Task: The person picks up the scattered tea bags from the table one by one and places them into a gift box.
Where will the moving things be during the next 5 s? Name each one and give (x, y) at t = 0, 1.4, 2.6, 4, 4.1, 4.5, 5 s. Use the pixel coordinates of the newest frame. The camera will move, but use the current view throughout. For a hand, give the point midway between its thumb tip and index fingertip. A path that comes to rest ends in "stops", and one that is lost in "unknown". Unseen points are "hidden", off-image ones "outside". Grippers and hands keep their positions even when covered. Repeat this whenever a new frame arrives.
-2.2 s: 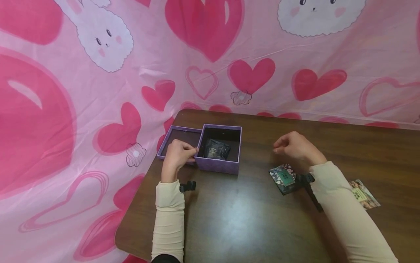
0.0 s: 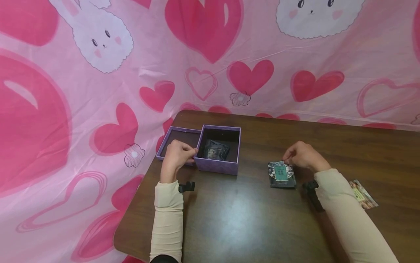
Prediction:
tea bag with green label: (282, 174) (266, 156) (244, 147) (217, 151) stops
right hand: (287, 164) (271, 145) (249, 136) (234, 128) (237, 128) (246, 132) (262, 138)

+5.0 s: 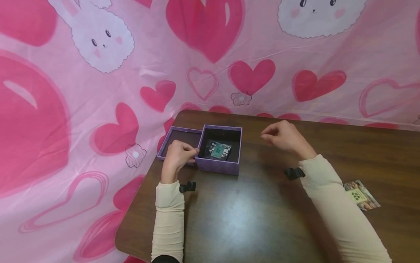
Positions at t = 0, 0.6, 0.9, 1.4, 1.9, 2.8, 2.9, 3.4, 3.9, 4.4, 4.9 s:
black tea bag with barcode: (327, 198) (327, 198) (327, 198) (327, 198) (327, 198) (327, 197) (326, 197) (323, 190) (319, 182) (310, 172) (298, 165)
right hand: (263, 138) (292, 155) (304, 160) (317, 168) (328, 178) (333, 183) (332, 182) (334, 178) (335, 173) (323, 164) (312, 155)

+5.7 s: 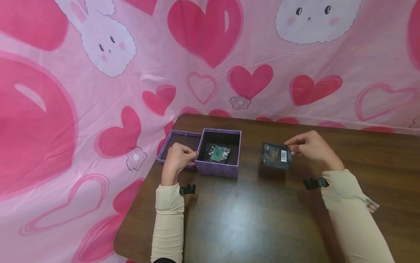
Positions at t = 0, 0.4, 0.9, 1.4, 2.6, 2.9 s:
black tea bag with barcode: (276, 156) (269, 153) (260, 150) (249, 147) (226, 143) (219, 153)
right hand: (290, 147) (283, 144) (272, 140) (261, 137) (238, 134) (240, 133)

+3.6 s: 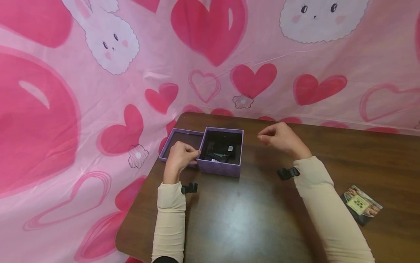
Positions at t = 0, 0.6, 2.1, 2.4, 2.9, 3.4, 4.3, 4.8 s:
right hand: (259, 139) (276, 144) (315, 159) (322, 163) (332, 167) (339, 173) (358, 180) (360, 184)

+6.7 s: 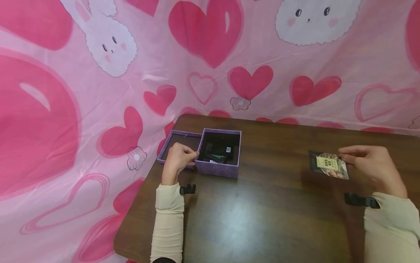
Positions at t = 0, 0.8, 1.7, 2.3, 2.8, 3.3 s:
tea bag with yellow label: (328, 164) (299, 153) (271, 144) (257, 142) (244, 140) (226, 135)
right hand: (344, 153) (313, 142) (285, 134) (269, 130) (256, 128) (238, 123)

